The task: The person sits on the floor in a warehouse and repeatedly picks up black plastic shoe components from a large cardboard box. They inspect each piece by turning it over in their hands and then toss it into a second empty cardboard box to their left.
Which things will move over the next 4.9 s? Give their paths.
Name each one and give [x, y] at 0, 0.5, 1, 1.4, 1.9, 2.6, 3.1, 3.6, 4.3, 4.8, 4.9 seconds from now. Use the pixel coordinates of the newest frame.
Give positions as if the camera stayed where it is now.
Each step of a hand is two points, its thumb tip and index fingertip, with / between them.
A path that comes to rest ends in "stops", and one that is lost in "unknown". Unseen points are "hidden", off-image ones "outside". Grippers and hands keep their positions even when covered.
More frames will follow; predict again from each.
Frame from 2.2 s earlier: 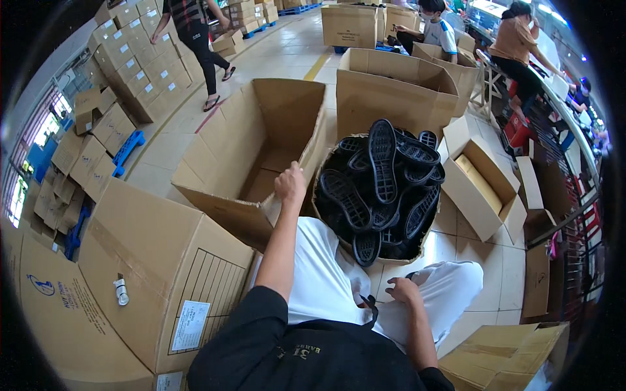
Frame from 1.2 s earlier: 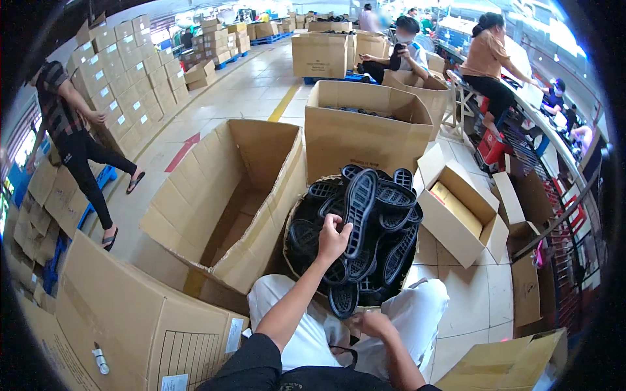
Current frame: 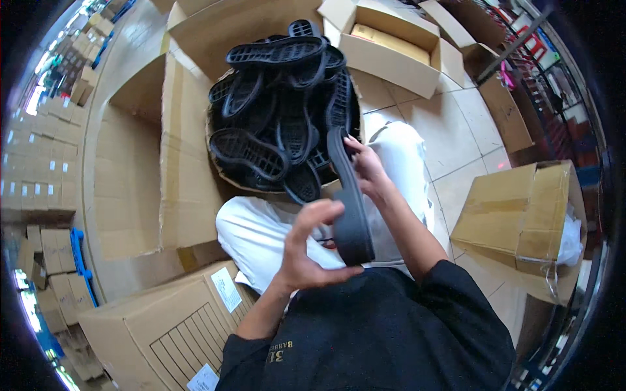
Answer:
black shoe sole: [349, 200] [274, 168] [168, 153] [140, 206] hidden hidden hidden hidden hidden hidden hidden
black shoe sole: [249, 153] [249, 153] [249, 153] [249, 153] [254, 169] [337, 187] [266, 165] [122, 185] hidden hidden hidden
black shoe sole: [302, 183] [302, 183] [302, 183] [302, 183] [302, 183] [302, 183] [302, 183] [302, 183] [325, 201] [348, 177] [349, 182]
left hand: [352, 264]/[333, 207] [187, 195]/[235, 173] [118, 235]/[135, 192] [204, 188]/[209, 173] [305, 204]/[285, 189] [340, 251]/[308, 186] [191, 198]/[229, 181] [127, 207]/[142, 174] [263, 191]/[286, 188] [354, 242]/[340, 199] [354, 250]/[343, 203]
right hand: [349, 139]/[339, 134] [361, 137]/[337, 146] [356, 140]/[336, 145] [295, 165]/[302, 150] [309, 185]/[303, 177] [337, 126]/[330, 120] [338, 121]/[323, 137] [313, 156]/[319, 163] [376, 200]/[370, 182] [355, 114]/[347, 98] [349, 117]/[341, 102]

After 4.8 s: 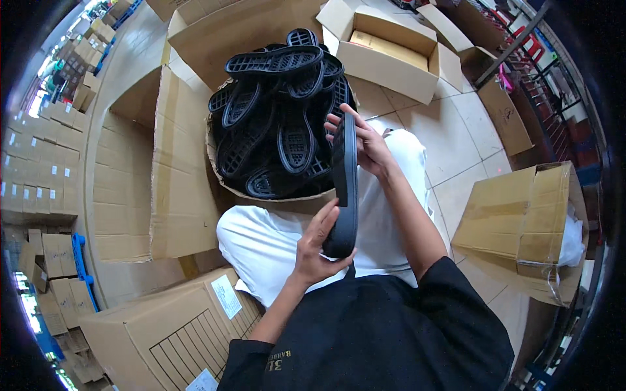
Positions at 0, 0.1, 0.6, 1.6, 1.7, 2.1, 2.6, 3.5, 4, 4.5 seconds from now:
black shoe sole: [344, 186] [346, 190] [268, 170] [142, 199] [142, 199] hidden hidden hidden hidden hidden
black shoe sole: [274, 62] [274, 62] [274, 62] [274, 62] [274, 62] [268, 58] [351, 160] [123, 201] [134, 221] hidden
black shoe sole: [305, 80] [305, 80] [305, 80] [305, 80] [305, 80] [305, 80] [305, 80] [305, 80] [302, 65] [337, 186]
left hand: [351, 250]/[336, 208] [351, 258]/[339, 211] [211, 192]/[227, 178] [142, 218]/[149, 199] [151, 212]/[157, 194] [219, 212]/[220, 198] [348, 245]/[339, 191] [113, 264]/[118, 232] [203, 194]/[211, 180] [329, 228]/[305, 170]
right hand: [351, 123]/[343, 106] [346, 126]/[337, 111] [335, 143]/[326, 156] [327, 95]/[331, 91] [327, 82]/[336, 76] [306, 50]/[309, 41] [342, 88]/[332, 72] [320, 128]/[314, 133] [320, 90]/[319, 94] [326, 121]/[323, 103]

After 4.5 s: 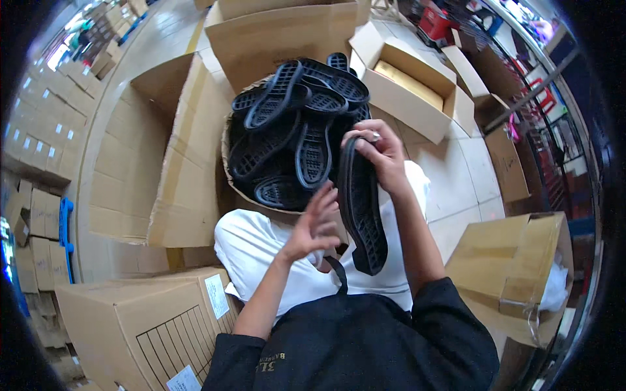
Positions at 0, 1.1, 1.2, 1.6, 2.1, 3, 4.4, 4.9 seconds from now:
black shoe sole: [362, 205] [210, 164] [144, 160] [147, 193] hidden hidden hidden hidden
black shoe sole: [313, 152] [313, 152] [313, 152] [324, 150] [379, 161] [270, 173] hidden hidden
black shoe sole: [262, 149] [262, 149] [262, 149] [262, 149] [262, 149] hidden [316, 181] [351, 206]
left hand: [337, 244]/[323, 185] [153, 208]/[169, 189] [113, 224]/[127, 198] [235, 188]/[243, 176] [306, 204]/[297, 170] [197, 191]/[235, 179] [305, 206]/[307, 195] [353, 269]/[345, 220]
right hand: [357, 144]/[356, 127] [335, 153]/[324, 159] [336, 156]/[334, 157] [335, 169]/[343, 162] [432, 143]/[443, 120] [356, 147]/[344, 153] [299, 229]/[311, 209] [371, 137]/[363, 125]

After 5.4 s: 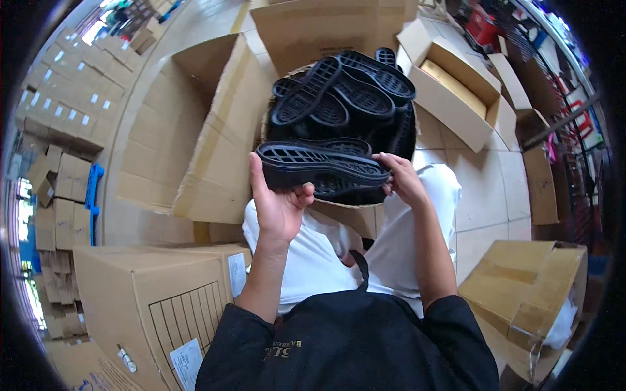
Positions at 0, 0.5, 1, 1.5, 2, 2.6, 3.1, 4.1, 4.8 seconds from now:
black shoe sole: [323, 166] [159, 123] hidden hidden hidden hidden hidden hidden hidden
black shoe sole: [328, 147] [328, 147] [321, 151] [353, 162] [376, 190] [290, 148] hidden hidden hidden
black shoe sole: [337, 188] [337, 188] [337, 188] [337, 188] [337, 188] [337, 188] [329, 180] [378, 188] [348, 171]
left hand: [250, 157]/[294, 161] [132, 185]/[162, 145] [351, 178]/[358, 186] [328, 203]/[306, 171] [375, 255]/[357, 180] [220, 165]/[248, 156] [265, 166]/[270, 158] [377, 240]/[360, 202] [335, 198]/[318, 160]
right hand: [384, 154]/[374, 160] [377, 155]/[371, 155] [359, 156]/[372, 154] [397, 134]/[397, 118] [386, 149]/[380, 140] [381, 146]/[367, 154] [363, 188]/[352, 159] [389, 144]/[380, 136] [390, 145]/[369, 157]

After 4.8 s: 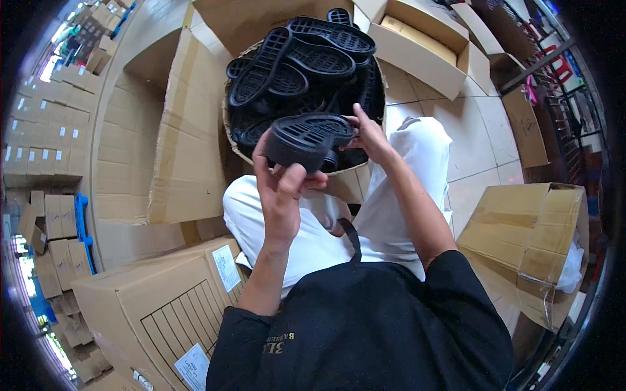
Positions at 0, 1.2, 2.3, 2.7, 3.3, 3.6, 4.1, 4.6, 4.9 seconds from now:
black shoe sole: [308, 137] [142, 203] hidden hidden hidden hidden hidden hidden hidden
black shoe sole: hidden [291, 154] [360, 151] [343, 159] [286, 141] [239, 134] [145, 192] hidden hidden
black shoe sole: hidden hidden hidden hidden hidden hidden [336, 131] [336, 121] [345, 114]
left hand: [298, 169]/[276, 133] [238, 166]/[247, 154] [365, 216]/[349, 173] [350, 222]/[323, 149] [224, 166]/[253, 157] [177, 180]/[199, 155] [201, 162]/[217, 141] [305, 166]/[306, 156] [340, 172]/[320, 155]
right hand: [356, 104]/[338, 121] [323, 157]/[322, 142] [370, 97]/[359, 86] [358, 116]/[350, 110] [363, 108]/[340, 116] [364, 107]/[350, 109] [338, 152]/[353, 126] [330, 145]/[349, 135] [342, 137]/[357, 127]

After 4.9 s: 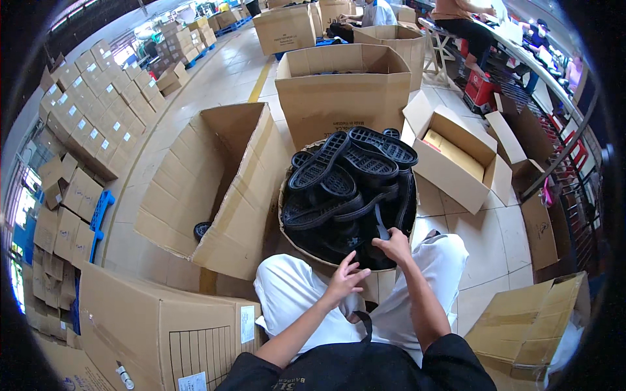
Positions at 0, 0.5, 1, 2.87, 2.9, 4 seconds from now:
black shoe sole: [380, 223] [358, 271] [355, 278] [373, 262] stops
left hand: [367, 271]/[353, 254] [353, 282]/[375, 286] [352, 292]/[356, 294] [382, 312]/[365, 278] [382, 312]/[365, 277] [385, 315]/[372, 277]
right hand: [374, 242]/[388, 235] [354, 282]/[369, 269] [367, 246]/[374, 241] [384, 212]/[370, 226] [385, 211]/[370, 225] [385, 210]/[373, 220]

